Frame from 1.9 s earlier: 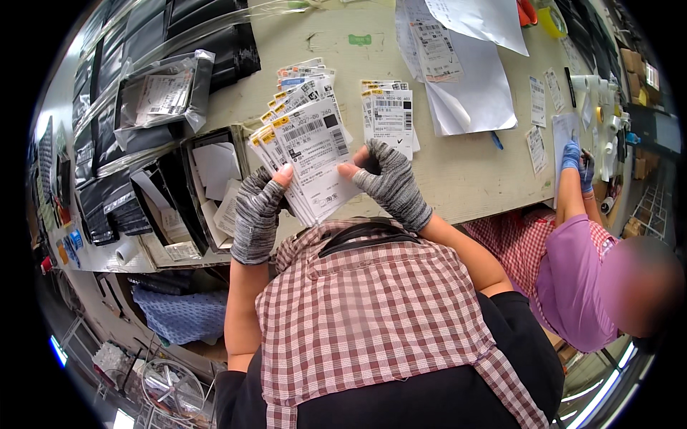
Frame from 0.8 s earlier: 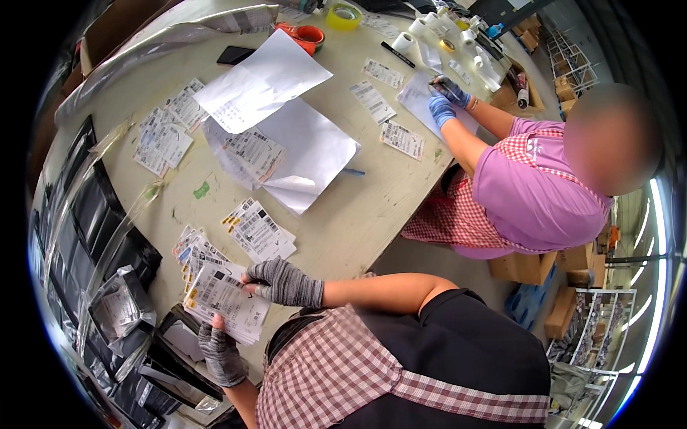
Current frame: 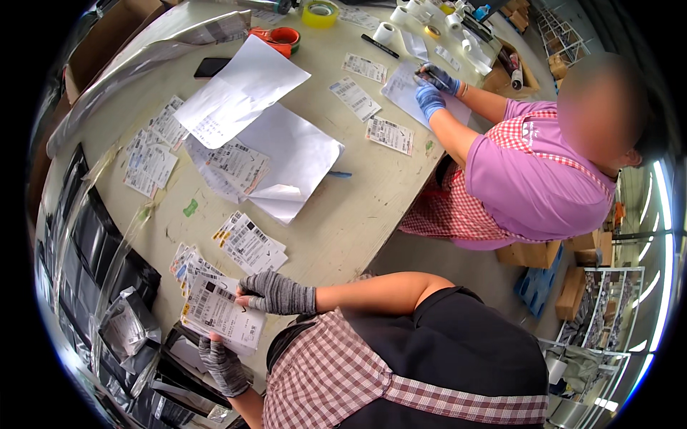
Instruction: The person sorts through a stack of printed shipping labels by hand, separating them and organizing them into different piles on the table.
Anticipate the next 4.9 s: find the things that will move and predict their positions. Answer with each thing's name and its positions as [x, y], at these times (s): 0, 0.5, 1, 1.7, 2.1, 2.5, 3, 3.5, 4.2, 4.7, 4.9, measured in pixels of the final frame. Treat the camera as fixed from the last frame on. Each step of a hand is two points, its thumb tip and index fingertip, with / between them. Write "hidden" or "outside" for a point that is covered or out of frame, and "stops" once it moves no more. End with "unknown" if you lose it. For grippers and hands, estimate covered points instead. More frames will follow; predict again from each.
stack of shipping labels: [220, 312] [221, 314] [218, 324] [221, 317] [221, 316] [218, 315] [71, 247] [87, 131] [97, 145] outside outside
printed shipping label: [225, 309] [225, 311] [221, 317] [302, 163] [382, 55] outside outside [464, 2] [497, 124] [590, 333] [601, 343]
printed shipping label: hidden hidden hidden [223, 316] [222, 315] [219, 313] [72, 247] [88, 129] [100, 144] outside outside
left hand: [211, 333]/[216, 324] [214, 334]/[215, 321] [211, 339]/[215, 328] [212, 329]/[214, 315] [211, 327]/[213, 312] [210, 327]/[203, 308] [69, 267]/[70, 255] [62, 151]/[75, 135] [71, 168]/[88, 148] outside outside
right hand: [241, 301]/[244, 297] [241, 302]/[245, 297] [242, 310]/[238, 301] [319, 173]/[322, 166] [408, 69]/[417, 51] outside outside [478, 5]/[487, 9] [526, 154]/[538, 130] [562, 355]/[571, 343] [564, 372]/[590, 334]

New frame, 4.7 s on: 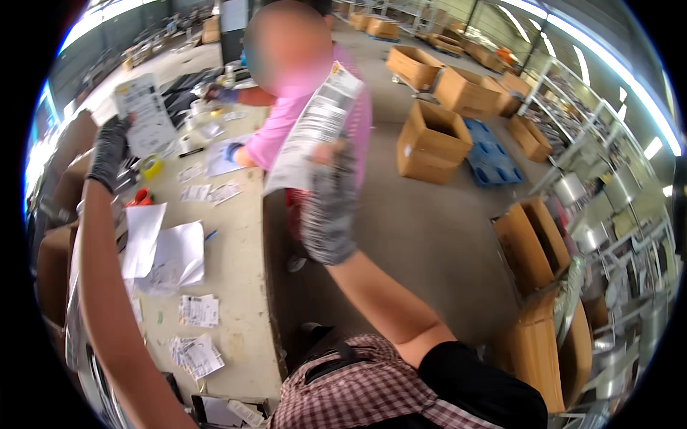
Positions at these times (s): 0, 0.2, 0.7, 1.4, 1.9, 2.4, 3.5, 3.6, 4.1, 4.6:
stack of shipping labels: [145, 115] [149, 108] [237, 296] [255, 345] [256, 357] [252, 358] [212, 393] [221, 405] [215, 385] [205, 365]
printed shipping label: [313, 129] [249, 130] [313, 301] [239, 312] [254, 319] [157, 84] [217, 283] [207, 286] [203, 316] [194, 313]
printed shipping label: [145, 115] [148, 108] [238, 295] [250, 335] [258, 358] [253, 357] [205, 389] [212, 401] [203, 380] [190, 359]
left hand: [126, 115]/[129, 120] [133, 108]/[136, 112] [225, 300]/[225, 292] [239, 349]/[236, 339] [247, 360]/[247, 355] [242, 364]/[245, 360] [211, 401]/[209, 399] [218, 411]/[216, 409] [215, 395]/[216, 392] [201, 373]/[206, 369]
right hand: [314, 163]/[320, 150] [270, 168]/[286, 132] [331, 304]/[326, 292] [265, 311]/[263, 298] [271, 312]/[273, 303] [174, 104]/[186, 86] [234, 277]/[220, 270] [225, 280]/[213, 276] [218, 309]/[208, 308] [210, 340]/[212, 336]

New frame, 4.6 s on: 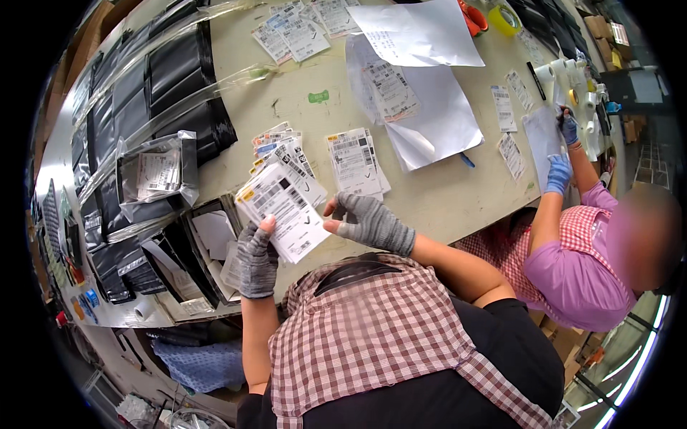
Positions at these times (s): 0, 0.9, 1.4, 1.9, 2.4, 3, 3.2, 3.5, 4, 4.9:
stack of shipping labels: [282, 212] [288, 221] [289, 210] [288, 212] [291, 220] [291, 212] [295, 214] stops
printed shipping label: [284, 210] [297, 215] [350, 174] [346, 169] [346, 169] hidden hidden hidden hidden hidden
printed shipping label: hidden hidden [287, 213] [292, 212] [303, 210] [350, 178] [342, 176] stops
printed shipping label: hidden hidden hidden hidden hidden [290, 214] [296, 215] [306, 212] [310, 209] [323, 199]
left hand: [267, 220]/[274, 208] [276, 219]/[286, 216] [274, 212]/[284, 209] [278, 213]/[290, 212] [285, 216]/[292, 211] [277, 217]/[285, 213] [285, 219]/[292, 214] stops
right hand: [328, 220]/[333, 212] [329, 221]/[333, 215] [373, 176]/[388, 175] [322, 220]/[338, 214] [332, 210]/[349, 207] [370, 177]/[382, 169] [328, 208]/[342, 200] [328, 210]/[340, 207] [335, 205]/[342, 192] [345, 200]/[353, 190]

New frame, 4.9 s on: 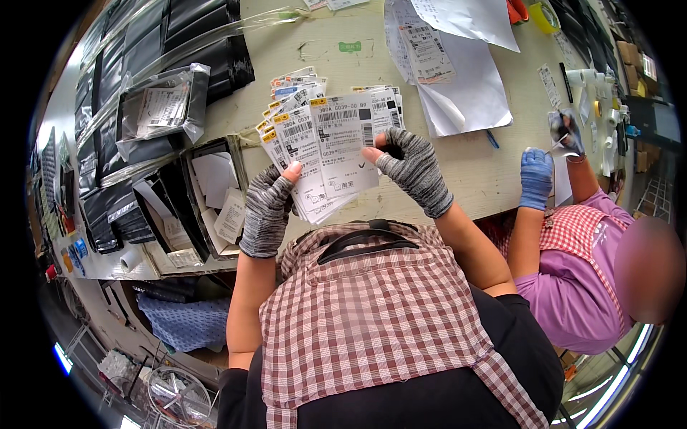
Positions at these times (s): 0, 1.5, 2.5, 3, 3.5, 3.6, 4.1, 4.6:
printed shipping label: [346, 145] [366, 122] [393, 119] [393, 119] [393, 119] [393, 119] [393, 119] hidden
printed shipping label: [304, 160] [306, 160] [324, 151] [354, 128] [438, 104] [440, 105] [406, 111] [386, 124]
left hand: [295, 165]/[302, 166] [282, 158]/[298, 166] [288, 160]/[299, 162] [288, 157]/[299, 158] [287, 162]/[296, 158] [287, 161]/[296, 157] [282, 169]/[290, 161] [281, 169]/[290, 163]
right hand: [365, 154]/[375, 146] [386, 134]/[392, 136] [352, 161]/[357, 157] [381, 142]/[383, 144] [449, 122]/[447, 126] [450, 123]/[448, 126] [424, 126]/[423, 131] [407, 134]/[415, 134]

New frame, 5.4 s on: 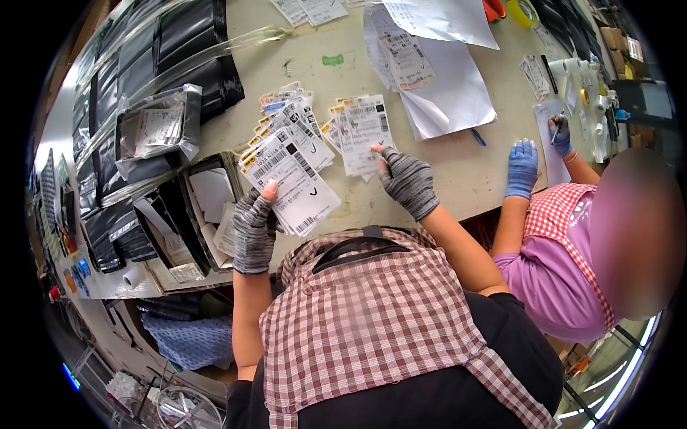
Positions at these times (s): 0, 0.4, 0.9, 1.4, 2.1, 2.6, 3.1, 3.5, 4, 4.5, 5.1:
right hand: [383, 160]/[376, 144] [352, 181]/[357, 175] [325, 195]/[334, 194] [323, 198]/[331, 195] [324, 196]/[329, 193] [325, 194]/[330, 190] [324, 197]/[321, 171] [322, 202]/[321, 169] [324, 196]/[330, 191] [326, 187]/[326, 189] [329, 184]/[331, 185]

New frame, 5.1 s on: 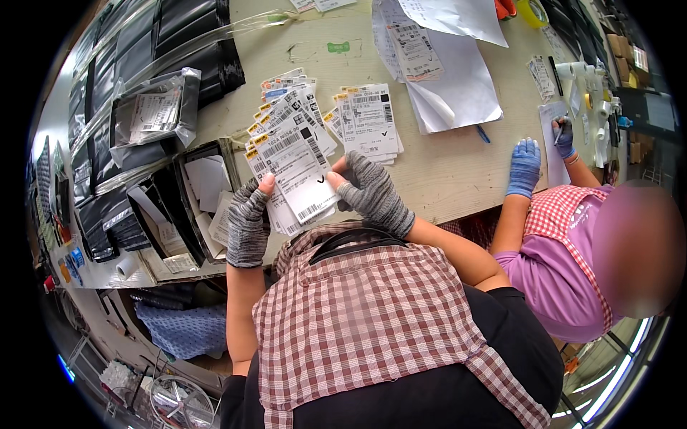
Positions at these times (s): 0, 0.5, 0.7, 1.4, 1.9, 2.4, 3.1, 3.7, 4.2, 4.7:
stack of shipping labels: [288, 183] [286, 181] [286, 180] [293, 175] [291, 178] [289, 178] [239, 179] [252, 182] [253, 183] [259, 176]
printed shipping label: [298, 172] [295, 168] [296, 167] [300, 159] [298, 164] [293, 166] [295, 145] [266, 135] stops
printed shipping label: hidden hidden hidden hidden hidden hidden [241, 177] [255, 178] [267, 166] [278, 154]
left hand: [268, 175]/[280, 173] [269, 175]/[282, 170] [270, 175]/[282, 170] [270, 170]/[282, 166] [267, 176]/[279, 170] [266, 175]/[279, 169] [219, 182]/[230, 175] [231, 182]/[245, 174] [235, 178]/[251, 174] [241, 177]/[255, 174]
right hand: [331, 175]/[332, 176] [335, 173]/[338, 175] [335, 173]/[337, 175] [384, 159]/[383, 134] [382, 157]/[380, 132] [341, 166]/[346, 163] [331, 159]/[335, 158] [288, 185]/[306, 174] [292, 178]/[311, 176] [302, 170]/[312, 173]

